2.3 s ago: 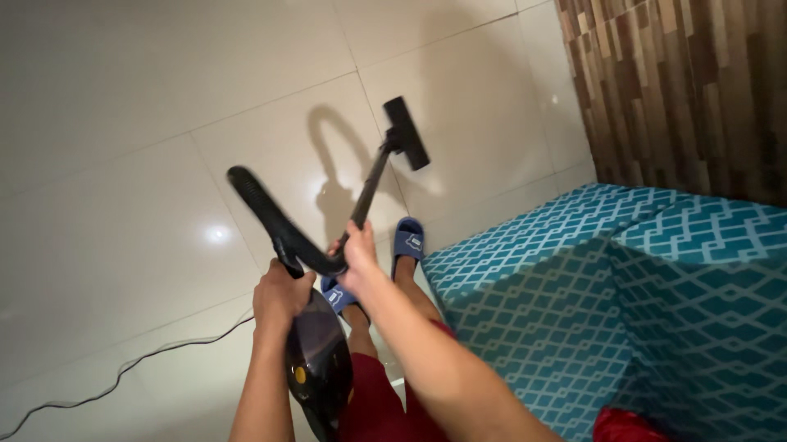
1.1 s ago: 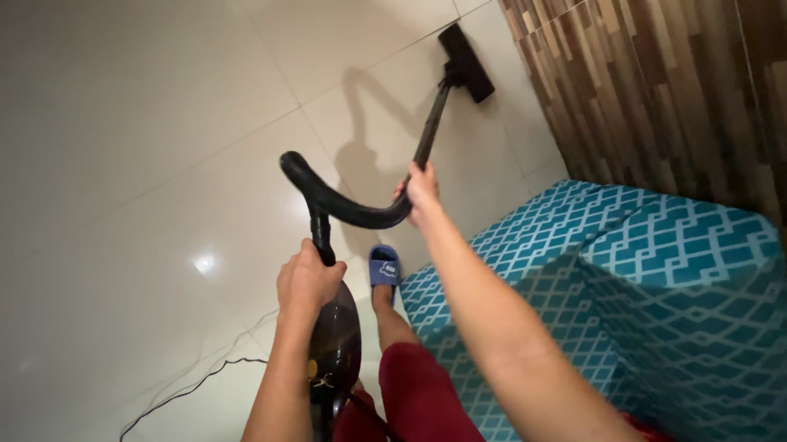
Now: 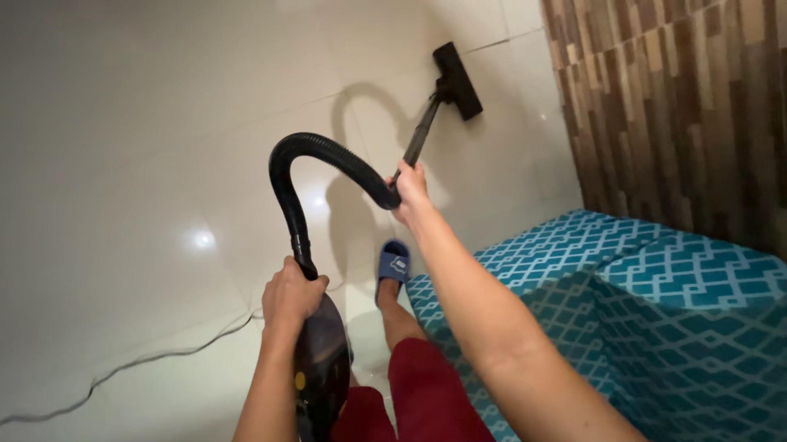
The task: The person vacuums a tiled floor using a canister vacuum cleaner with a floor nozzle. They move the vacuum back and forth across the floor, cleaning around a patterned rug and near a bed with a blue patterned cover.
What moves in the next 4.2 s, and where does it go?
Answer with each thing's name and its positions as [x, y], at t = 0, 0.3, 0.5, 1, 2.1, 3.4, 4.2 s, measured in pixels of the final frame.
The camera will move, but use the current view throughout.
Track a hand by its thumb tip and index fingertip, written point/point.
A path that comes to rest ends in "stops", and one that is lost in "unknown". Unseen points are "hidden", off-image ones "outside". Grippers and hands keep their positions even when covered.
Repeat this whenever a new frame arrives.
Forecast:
black canister vacuum cleaner with hose and floor nozzle: [322, 350] [288, 398] [272, 420] outside outside outside outside
left hand: [322, 282]/[300, 276] [278, 332]/[256, 325] [260, 360]/[236, 351] [262, 397]/[245, 390] outside/[304, 431] [226, 417]/[212, 407] outside
right hand: [402, 161]/[402, 160] [344, 202]/[344, 201] [328, 232]/[330, 225] [373, 303]/[382, 274] [415, 435]/[424, 401] [304, 332]/[315, 301] outside/[352, 413]

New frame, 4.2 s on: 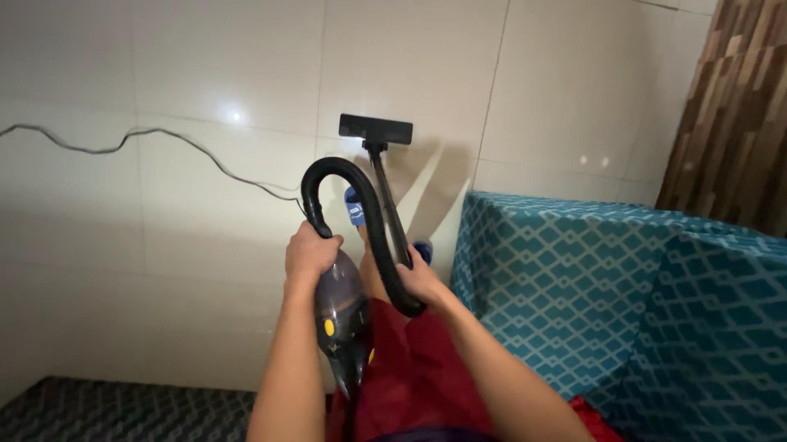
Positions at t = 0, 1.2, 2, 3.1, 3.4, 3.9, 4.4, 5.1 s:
black canister vacuum cleaner with hose and floor nozzle: [342, 304] [288, 235] [269, 236] [358, 157] [418, 102] [478, 53] outside outside
left hand: [338, 239]/[316, 233] [280, 156]/[262, 156] [260, 153]/[246, 151] [373, 74]/[348, 72] [440, 15]/[409, 13] outside outside outside
right hand: [397, 263]/[408, 241] [351, 134]/[366, 119] [354, 131]/[371, 115] [433, 90]/[444, 84] [490, 12]/[499, 12] [591, 22]/[603, 11] outside outside

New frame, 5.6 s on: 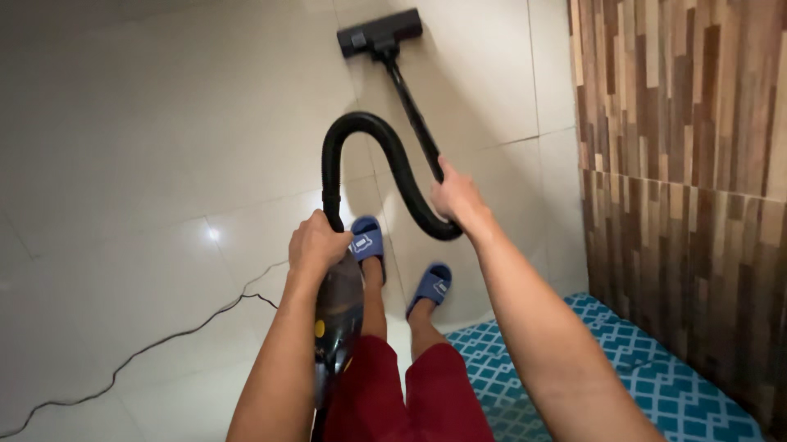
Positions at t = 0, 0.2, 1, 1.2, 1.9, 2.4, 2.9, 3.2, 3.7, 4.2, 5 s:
black canister vacuum cleaner with hose and floor nozzle: [341, 304] [360, 328] [418, 355] [419, 329] [402, 221] [417, 226] [454, 281] [476, 311] [504, 316] [503, 273] [494, 160]
left hand: [344, 235]/[327, 230] [369, 261]/[346, 254] [434, 292]/[411, 283] [435, 266]/[411, 258] [412, 138]/[390, 135] [427, 145]/[404, 141] [473, 208]/[444, 201] [498, 242]/[466, 232] [536, 250]/[507, 235] [545, 203]/[519, 190] [535, 61]/[511, 60]
right hand: [436, 183]/[444, 154] [459, 225]/[466, 196] [507, 305]/[512, 276] [488, 268]/[495, 241] [478, 115]/[487, 89] [511, 121]/[519, 91] [546, 211]/[551, 181] [564, 255]/[567, 224] [588, 293]/[589, 263] [561, 230]/[569, 206] [576, 72]/[587, 47]

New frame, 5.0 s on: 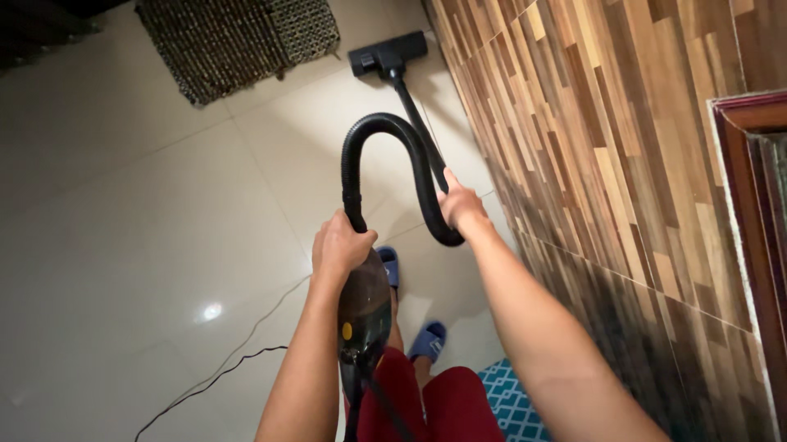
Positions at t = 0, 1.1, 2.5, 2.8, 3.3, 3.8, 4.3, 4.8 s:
black canister vacuum cleaner with hose and floor nozzle: [365, 304] [403, 359] outside [434, 426] [399, 363] [356, 300] [363, 256] [380, 198]
left hand: [367, 232]/[353, 227] [430, 293]/[413, 281] [490, 416]/[482, 398] [476, 392]/[466, 377] [423, 313]/[414, 302] [367, 230]/[353, 224] [353, 173]/[337, 172] [355, 97]/[332, 102]
right hand: [439, 195]/[448, 168] [503, 276]/[505, 248] [558, 433]/[564, 406] [552, 401]/[556, 374] [522, 312]/[527, 286] [477, 207]/[481, 179] [455, 129]/[459, 98] [430, 65]/[437, 36]

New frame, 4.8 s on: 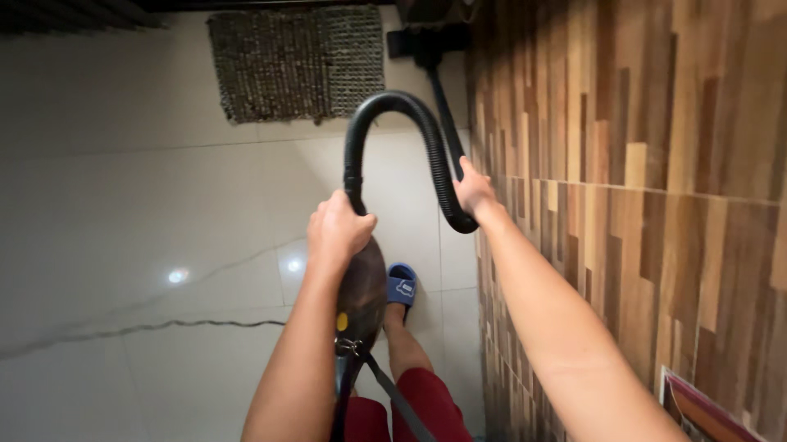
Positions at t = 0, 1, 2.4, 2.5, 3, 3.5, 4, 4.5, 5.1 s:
black canister vacuum cleaner with hose and floor nozzle: [362, 296] [338, 328] [231, 392] [232, 386] [267, 323] [281, 288] [267, 332] [243, 376] [256, 330]
left hand: [367, 216]/[346, 209] [329, 259]/[315, 250] [212, 329]/[201, 318] [213, 320]/[201, 310] [253, 250]/[241, 244] [255, 207]/[240, 204] [236, 263]/[227, 257] [222, 315]/[213, 302] [247, 254]/[236, 244]
right hand: [450, 181]/[465, 156] [436, 201]/[460, 179] [315, 304]/[321, 272] [316, 299]/[323, 267] [353, 270]/[361, 246] [348, 213]/[358, 192] [355, 267]/[364, 238] [356, 313]/[370, 288] [362, 293]/[369, 270]

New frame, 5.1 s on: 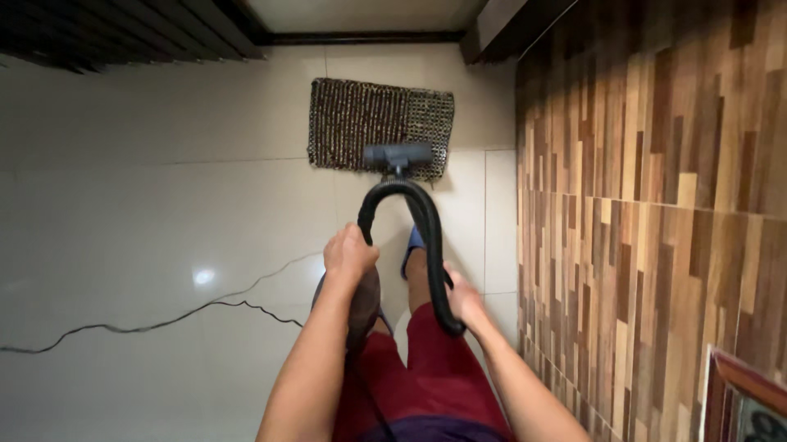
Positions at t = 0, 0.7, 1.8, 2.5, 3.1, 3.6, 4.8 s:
black canister vacuum cleaner with hose and floor nozzle: [363, 307] [387, 236] [389, 268] [348, 272] [308, 310] [301, 316] [284, 307]
left hand: [367, 244]/[356, 236] [387, 166]/[372, 167] [396, 201]/[384, 196] [349, 206]/[333, 202] [301, 245]/[287, 242] [295, 253]/[280, 250] [267, 241]/[255, 247]
right hand: [441, 282]/[445, 263] [432, 227]/[438, 206] [458, 245]/[463, 234] [441, 164]/[451, 148] [397, 255]/[411, 238] [381, 247]/[395, 228] [327, 209]/[342, 193]

